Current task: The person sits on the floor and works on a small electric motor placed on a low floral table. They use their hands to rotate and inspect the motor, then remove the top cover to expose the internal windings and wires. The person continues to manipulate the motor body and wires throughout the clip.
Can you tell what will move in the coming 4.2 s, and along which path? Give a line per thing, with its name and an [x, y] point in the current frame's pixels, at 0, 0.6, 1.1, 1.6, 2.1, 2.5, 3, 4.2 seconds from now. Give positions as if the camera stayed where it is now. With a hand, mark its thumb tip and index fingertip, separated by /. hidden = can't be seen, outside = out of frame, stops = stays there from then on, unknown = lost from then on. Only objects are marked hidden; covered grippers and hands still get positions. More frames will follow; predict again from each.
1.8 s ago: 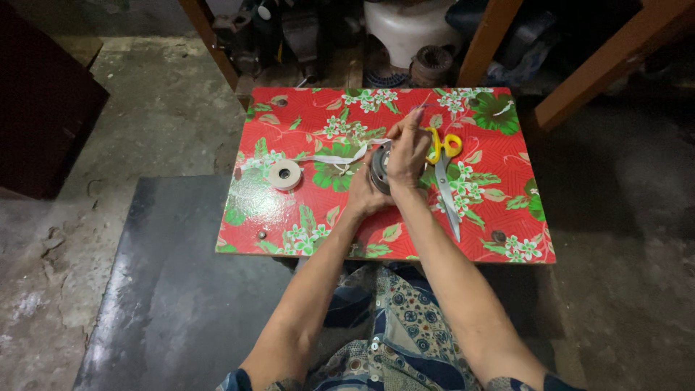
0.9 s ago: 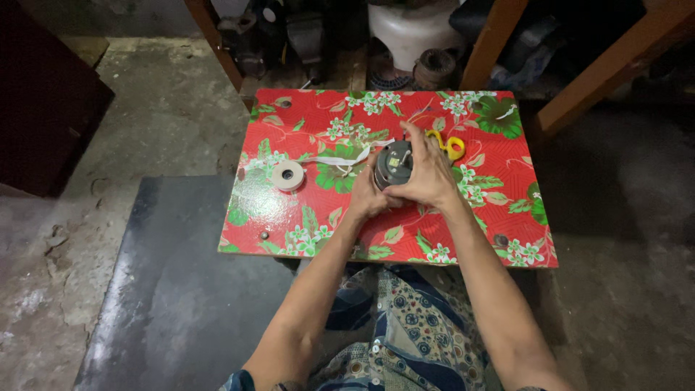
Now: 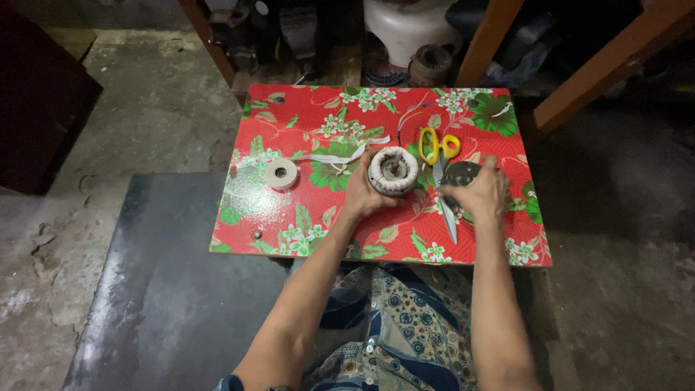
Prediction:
right hand: [440, 192]/[485, 158] [430, 131]/[392, 146] [408, 120]/[388, 151] [399, 118]/[379, 157] [421, 114]/[394, 137] [416, 115]/[391, 140] [401, 122]/[383, 151] [432, 112]/[388, 145]

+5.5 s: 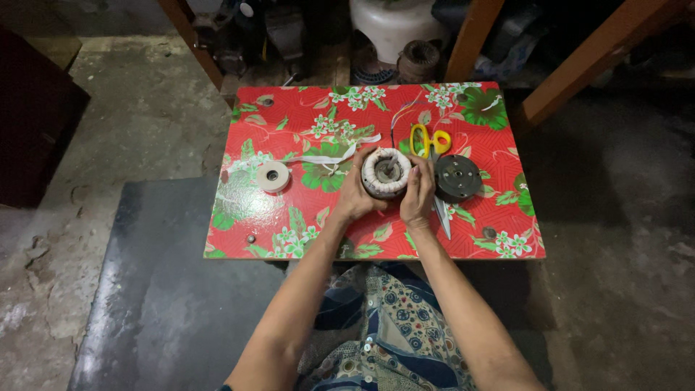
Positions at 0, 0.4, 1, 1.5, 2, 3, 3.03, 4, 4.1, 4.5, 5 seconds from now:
motor stator body with white windings and wires: [387, 174] [383, 174] [379, 174] [379, 174] [378, 175] [381, 174] [382, 175] [364, 168] [368, 168] [369, 164] [397, 163]
metal rotor with shaft: [387, 171] [387, 171] [381, 171] [380, 172] [379, 172] [378, 164] [379, 161] [415, 202] [414, 196] [406, 191] hidden
left hand: [389, 205]/[376, 148] [393, 204]/[370, 154] [387, 204]/[375, 152] [390, 203]/[374, 152] [386, 202]/[373, 151] [394, 203]/[377, 151] [394, 204]/[376, 151] [382, 197]/[355, 149] [382, 197]/[355, 149] [389, 188]/[355, 143] [405, 171]/[380, 134]
right hand: [416, 166]/[407, 157] [413, 167]/[405, 156] [385, 167]/[383, 147] [381, 165]/[377, 160] [384, 163]/[378, 159] [413, 112]/[388, 132] [416, 107]/[388, 128] [464, 124]/[429, 144] [448, 120]/[417, 141] [419, 131]/[406, 138] [420, 163]/[409, 143]

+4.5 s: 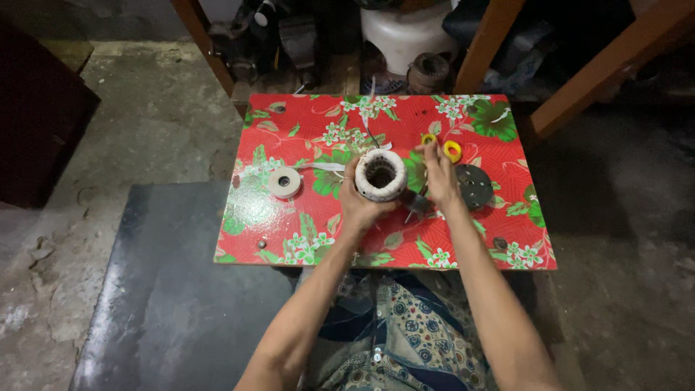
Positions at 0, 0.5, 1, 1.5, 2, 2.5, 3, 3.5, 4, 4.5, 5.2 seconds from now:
motor stator body with white windings and wires: [380, 176] [408, 175] [407, 179] [404, 180] [380, 175] [372, 187] [374, 192] [377, 192] [376, 195] [378, 196] [379, 191]
metal rotor with shaft: [416, 203] hidden hidden hidden hidden [380, 159] [464, 135] [474, 155] stops
left hand: [400, 200]/[366, 156] [417, 184]/[394, 147] [413, 182]/[395, 151] [410, 184]/[392, 152] [391, 189]/[361, 152] [395, 213]/[353, 166] [392, 216]/[356, 169] [394, 215]/[364, 169] [391, 218]/[363, 171] [387, 211]/[366, 172] [389, 217]/[364, 174]
right hand: [430, 144]/[416, 151] [430, 176]/[419, 156] [408, 183]/[407, 163] [409, 181]/[406, 163] [411, 181]/[417, 160] [379, 168]/[378, 147] [445, 146]/[467, 121] [460, 164]/[480, 143] [477, 147]/[483, 135] [406, 218]/[396, 206] [382, 203]/[377, 193]

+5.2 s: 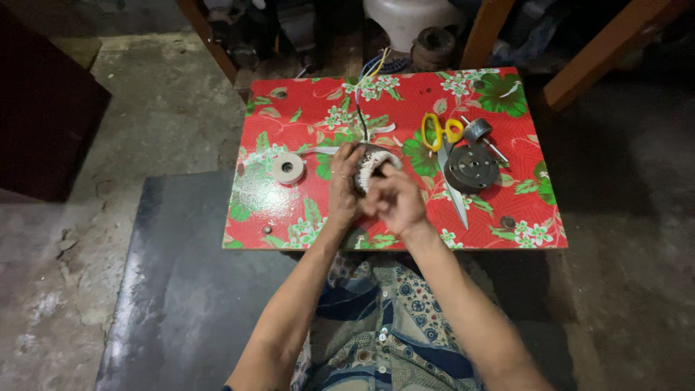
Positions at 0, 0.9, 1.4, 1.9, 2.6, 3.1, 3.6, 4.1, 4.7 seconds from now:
left hand: [386, 195]/[360, 151] [388, 192]/[358, 148] [384, 185]/[359, 148] [386, 187]/[358, 149] [386, 184]/[362, 148] [387, 184]/[357, 148] [385, 189]/[358, 149] [382, 189]/[352, 144] [384, 196]/[369, 141]
right hand: [379, 180]/[374, 171] [406, 171]/[396, 169] [362, 202]/[362, 192] [385, 216]/[378, 185] [412, 200]/[393, 176] [387, 169]/[380, 168] [384, 210]/[376, 184] [394, 167]/[382, 153] [402, 164]/[401, 151]

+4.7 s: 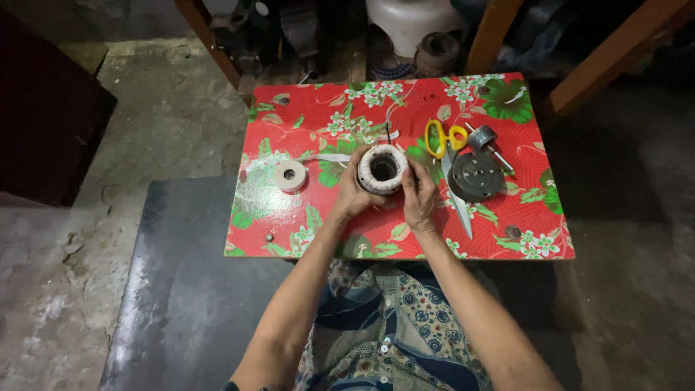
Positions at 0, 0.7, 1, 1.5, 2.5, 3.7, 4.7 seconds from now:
metal rotor with shaft: [481, 138] [481, 138] [481, 138] [481, 138] [482, 132] [410, 153] [387, 163]
right hand: [406, 170]/[405, 156] [413, 168]/[406, 158] [417, 168]/[409, 154] [404, 164]/[406, 153] [483, 135]/[496, 129] [446, 139]/[436, 135] [399, 152]/[397, 151]

